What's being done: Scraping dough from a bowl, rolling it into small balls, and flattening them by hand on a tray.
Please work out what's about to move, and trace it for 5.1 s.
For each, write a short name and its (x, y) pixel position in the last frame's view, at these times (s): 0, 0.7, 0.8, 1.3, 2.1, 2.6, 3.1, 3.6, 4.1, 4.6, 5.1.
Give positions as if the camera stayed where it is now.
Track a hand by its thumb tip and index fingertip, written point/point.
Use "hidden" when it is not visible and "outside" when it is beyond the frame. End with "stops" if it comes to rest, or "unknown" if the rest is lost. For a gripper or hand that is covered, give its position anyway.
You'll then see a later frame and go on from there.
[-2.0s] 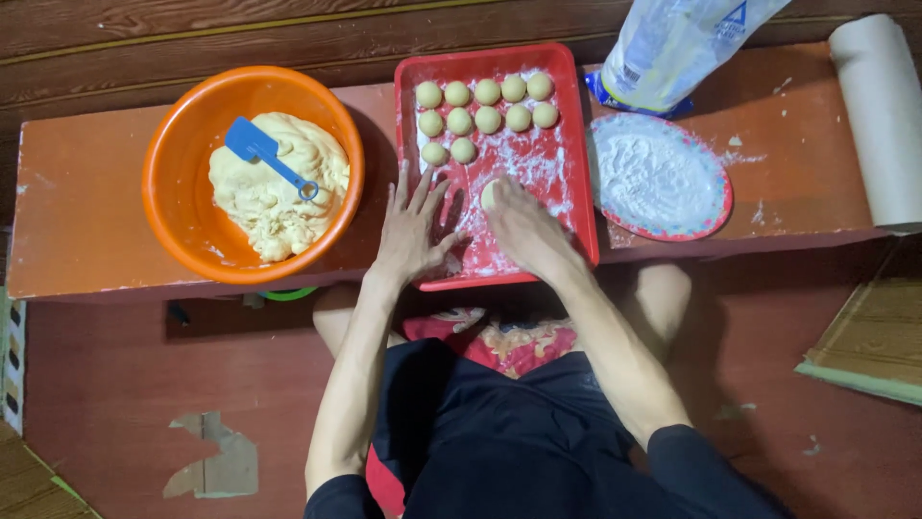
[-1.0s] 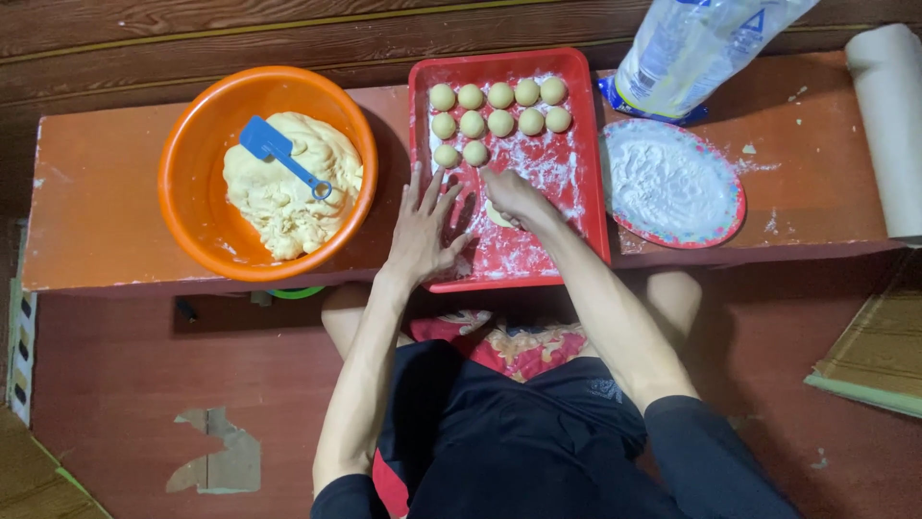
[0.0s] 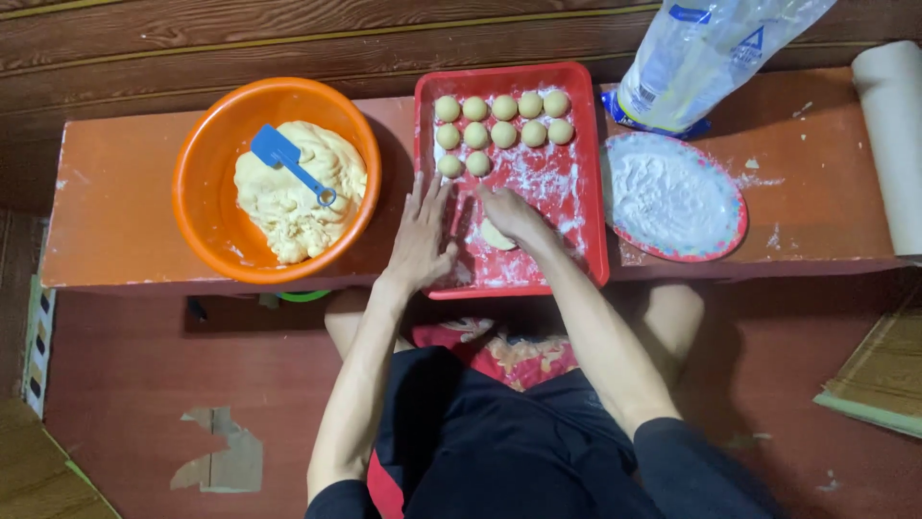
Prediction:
flattened dough disc: (498, 232) (507, 217) (509, 214) (517, 210) (519, 222) (517, 221) (517, 219) (519, 213) (519, 211) (527, 201) (530, 199)
left hand: (454, 249)/(450, 180) (530, 279)/(513, 228) (533, 279)/(516, 225) (495, 276)/(472, 223) (494, 277)/(470, 230) stops
right hand: (480, 182)/(492, 216) (558, 193)/(544, 176) (545, 225)/(519, 204) (496, 241)/(503, 209) (516, 220)/(511, 210) (515, 226)/(536, 144) (500, 228)/(515, 153) (490, 208)/(514, 132) (504, 219)/(529, 143) (527, 220)/(557, 145) (538, 222)/(566, 137)

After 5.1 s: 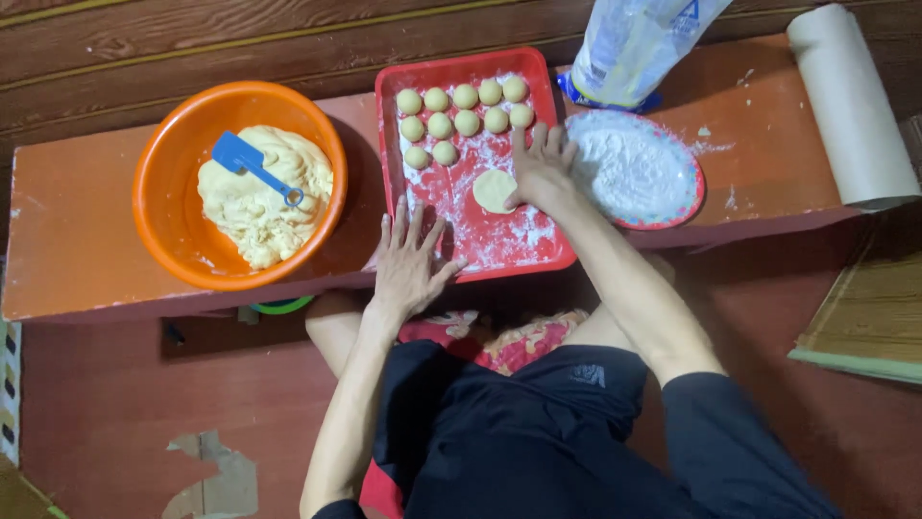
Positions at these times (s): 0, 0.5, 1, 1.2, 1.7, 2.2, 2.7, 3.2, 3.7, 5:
flattened dough disc: (496, 190) (489, 199) (487, 196) (484, 194) (489, 192) (491, 188) (492, 189) (480, 208) (476, 210) (498, 201)
left hand: (468, 266)/(442, 227) (468, 268)/(443, 226) (468, 269)/(442, 229) (468, 270)/(442, 230) (509, 252)/(476, 193) (516, 254)/(505, 191) (520, 253)/(511, 187) (487, 218)/(492, 211) (445, 215)/(443, 204) (484, 240)/(497, 196)
right hand: (506, 212)/(524, 127) (476, 210)/(494, 131) (462, 197)/(497, 123) (463, 198)/(494, 132) (536, 194)/(532, 186) (549, 194)/(533, 167) (553, 191)/(531, 172) (549, 191)/(531, 183) (467, 231)/(477, 201) (548, 195)/(529, 161)

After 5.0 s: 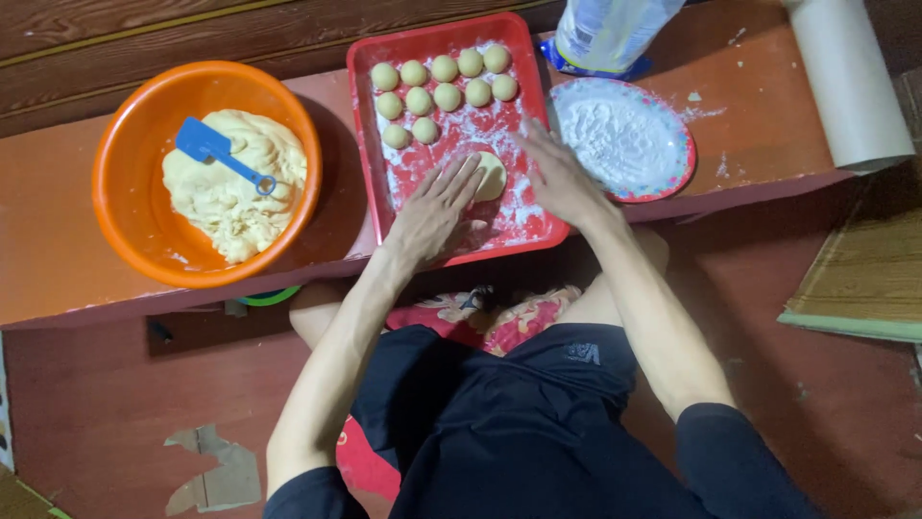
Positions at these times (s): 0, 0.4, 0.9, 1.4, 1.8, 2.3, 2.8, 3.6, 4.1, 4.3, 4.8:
left hand: (470, 218)/(481, 170) (501, 244)/(508, 174) (501, 236)/(509, 172) (498, 244)/(508, 174) (487, 242)/(494, 175) (461, 220)/(448, 154) (434, 213)/(404, 168) (491, 234)/(498, 182) (508, 238)/(506, 186) (510, 245)/(511, 191) (512, 231)/(516, 174)
right hand: (534, 167)/(513, 131) (546, 178)/(515, 131) (546, 175)/(514, 137) (545, 173)/(511, 146) (538, 172)/(513, 153) (493, 198)/(485, 177) (473, 227)/(476, 194) (526, 166)/(514, 129) (528, 156)/(518, 124) stops

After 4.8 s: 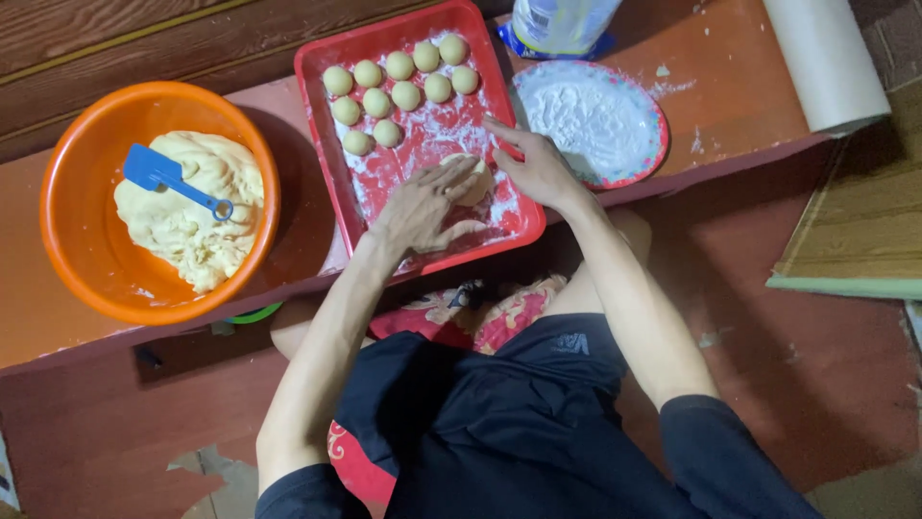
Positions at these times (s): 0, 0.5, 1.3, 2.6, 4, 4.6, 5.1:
flattened dough disc: (467, 180) (457, 175) (452, 181) (435, 180) (450, 167) (454, 165) (458, 164)
left hand: (486, 233)/(485, 173) (473, 208)/(472, 177) (393, 218)/(388, 196) (397, 224)/(377, 182) (405, 231)/(395, 197) stops
right hand: (498, 153)/(479, 122) (495, 155)/(476, 128) (454, 201)/(429, 116) (413, 189)/(395, 81) (466, 169)/(468, 65) (461, 171)/(467, 65) (448, 176)/(447, 78)

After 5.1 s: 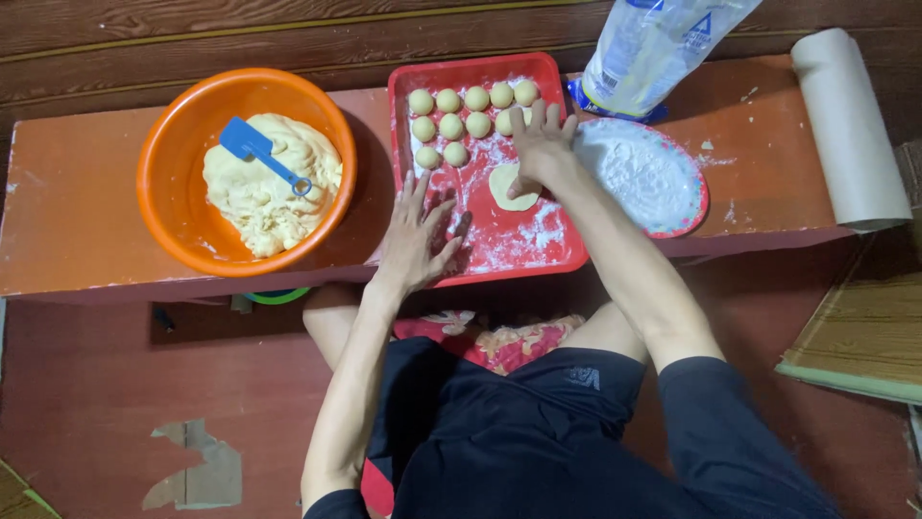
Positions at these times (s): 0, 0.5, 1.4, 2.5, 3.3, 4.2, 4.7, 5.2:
flattened dough disc: (514, 186) (516, 179) (502, 182) (505, 188) (506, 196) (471, 201) stops
left hand: (460, 238)/(454, 201) (460, 237)/(455, 200) (463, 238)/(455, 201) (466, 247)/(460, 206) (464, 242)/(458, 205) (448, 223)/(447, 195) (437, 223)/(435, 186) (444, 221)/(436, 188)
right hand: (504, 194)/(520, 110) (491, 175)/(516, 83) (506, 201)/(527, 127) (480, 178)/(515, 107) (502, 201)/(507, 175) (460, 243)/(468, 217) (452, 217)/(459, 182) (461, 236)/(474, 207)

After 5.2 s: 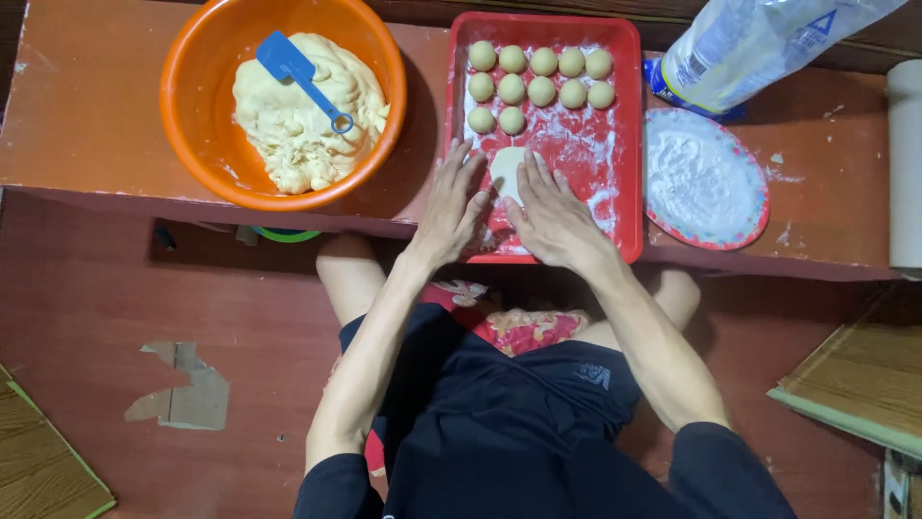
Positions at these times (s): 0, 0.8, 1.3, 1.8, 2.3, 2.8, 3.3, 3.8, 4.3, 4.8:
flattened dough disc: (514, 174) (518, 175) (516, 178) (526, 179) (560, 164) (567, 175) (557, 169) (553, 174) (570, 174) (570, 164)
left hand: (487, 193)/(484, 155) (486, 202)/(477, 150) (494, 198)/(483, 154) (525, 184)/(506, 134) (537, 146)/(545, 144) (578, 177)/(562, 146) (551, 153)/(548, 140) (550, 155)/(554, 150) (564, 165)/(564, 152) (567, 161)/(565, 146)
right hand: (499, 212)/(516, 182) (503, 215)/(532, 183) (519, 175)/(540, 147) (521, 172)/(523, 161) (563, 181)/(577, 146) (577, 156)/(577, 143) (572, 178)/(574, 142) (568, 173)/(572, 147) (578, 161)/(574, 136) (583, 154)/(576, 138)

